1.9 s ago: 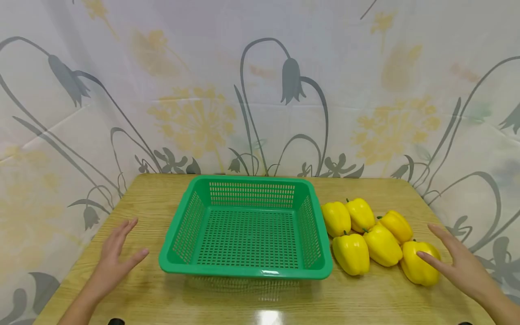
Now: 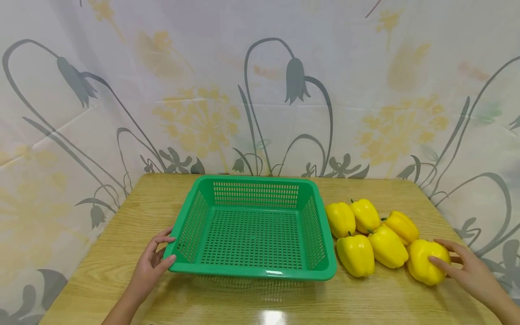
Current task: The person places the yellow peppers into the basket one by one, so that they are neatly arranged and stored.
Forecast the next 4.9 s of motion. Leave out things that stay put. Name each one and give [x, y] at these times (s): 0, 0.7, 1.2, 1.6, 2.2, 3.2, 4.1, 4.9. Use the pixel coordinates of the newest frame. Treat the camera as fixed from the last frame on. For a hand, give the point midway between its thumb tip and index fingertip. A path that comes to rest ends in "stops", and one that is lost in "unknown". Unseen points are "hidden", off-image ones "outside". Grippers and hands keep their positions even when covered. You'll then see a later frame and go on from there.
yellow bell pepper: [427, 262] [429, 247] [421, 238] [409, 230] [388, 216] [355, 205] [319, 197] [286, 190]
right hand: [432, 246] [437, 233] [428, 225] [416, 217] [397, 204] [362, 193] [325, 184] [290, 178]

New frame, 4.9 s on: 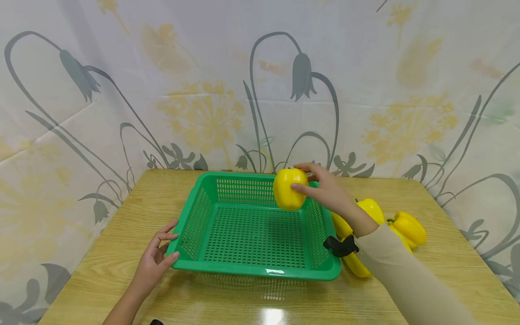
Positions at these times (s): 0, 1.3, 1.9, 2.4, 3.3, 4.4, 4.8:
yellow bell pepper: [290, 189] [241, 200] [232, 211] [222, 207] stops
right hand: [295, 176] [244, 189] [234, 202] [230, 199] [238, 193] [281, 211] [308, 220]

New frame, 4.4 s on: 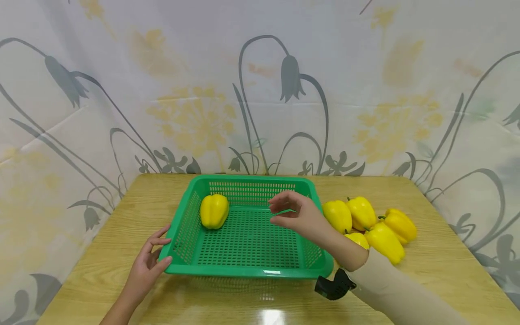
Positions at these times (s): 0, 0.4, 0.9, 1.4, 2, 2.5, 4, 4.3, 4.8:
right hand: [272, 212] [300, 220] [328, 224] [350, 225] [367, 229] [384, 228] [402, 219] stops

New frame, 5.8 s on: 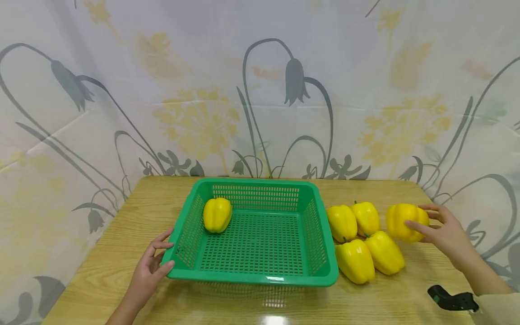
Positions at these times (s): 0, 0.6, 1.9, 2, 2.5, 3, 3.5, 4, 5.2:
orange-yellow bell pepper: [407, 222] [395, 217] [338, 197] [333, 197] [310, 193] [290, 193] [272, 198] [261, 203] [245, 215]
right hand: [413, 215] [400, 207] [342, 188] [338, 187] [315, 184] [294, 185] [277, 189] [264, 195] [256, 202]

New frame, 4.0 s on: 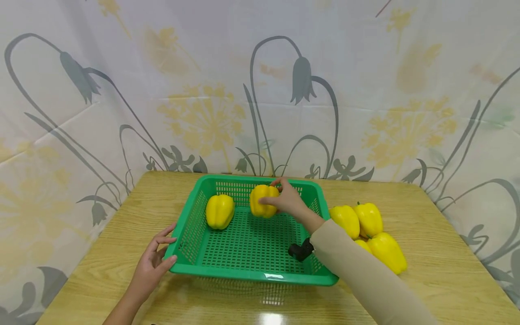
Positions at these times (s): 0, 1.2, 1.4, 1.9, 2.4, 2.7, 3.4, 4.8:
orange-yellow bell pepper: [264, 201] [248, 213] stops
right hand: [267, 193] [258, 201] [262, 198] [268, 199] [286, 207] [295, 212] [328, 221] [383, 235]

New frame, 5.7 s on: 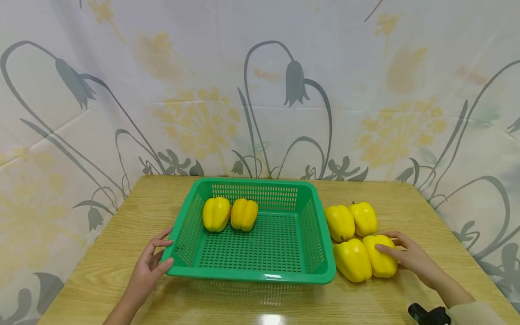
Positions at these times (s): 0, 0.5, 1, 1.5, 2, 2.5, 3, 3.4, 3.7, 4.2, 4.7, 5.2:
yellow bell pepper: [380, 255] [384, 242] [384, 220] [371, 210] [355, 203] [334, 197] [308, 196] [288, 195] [276, 198] [269, 214] stops
right hand: [381, 239] [390, 226] [391, 206] [380, 196] [363, 189] [341, 183] [314, 183] [294, 182] [281, 187] [273, 201] [275, 202] [283, 194]

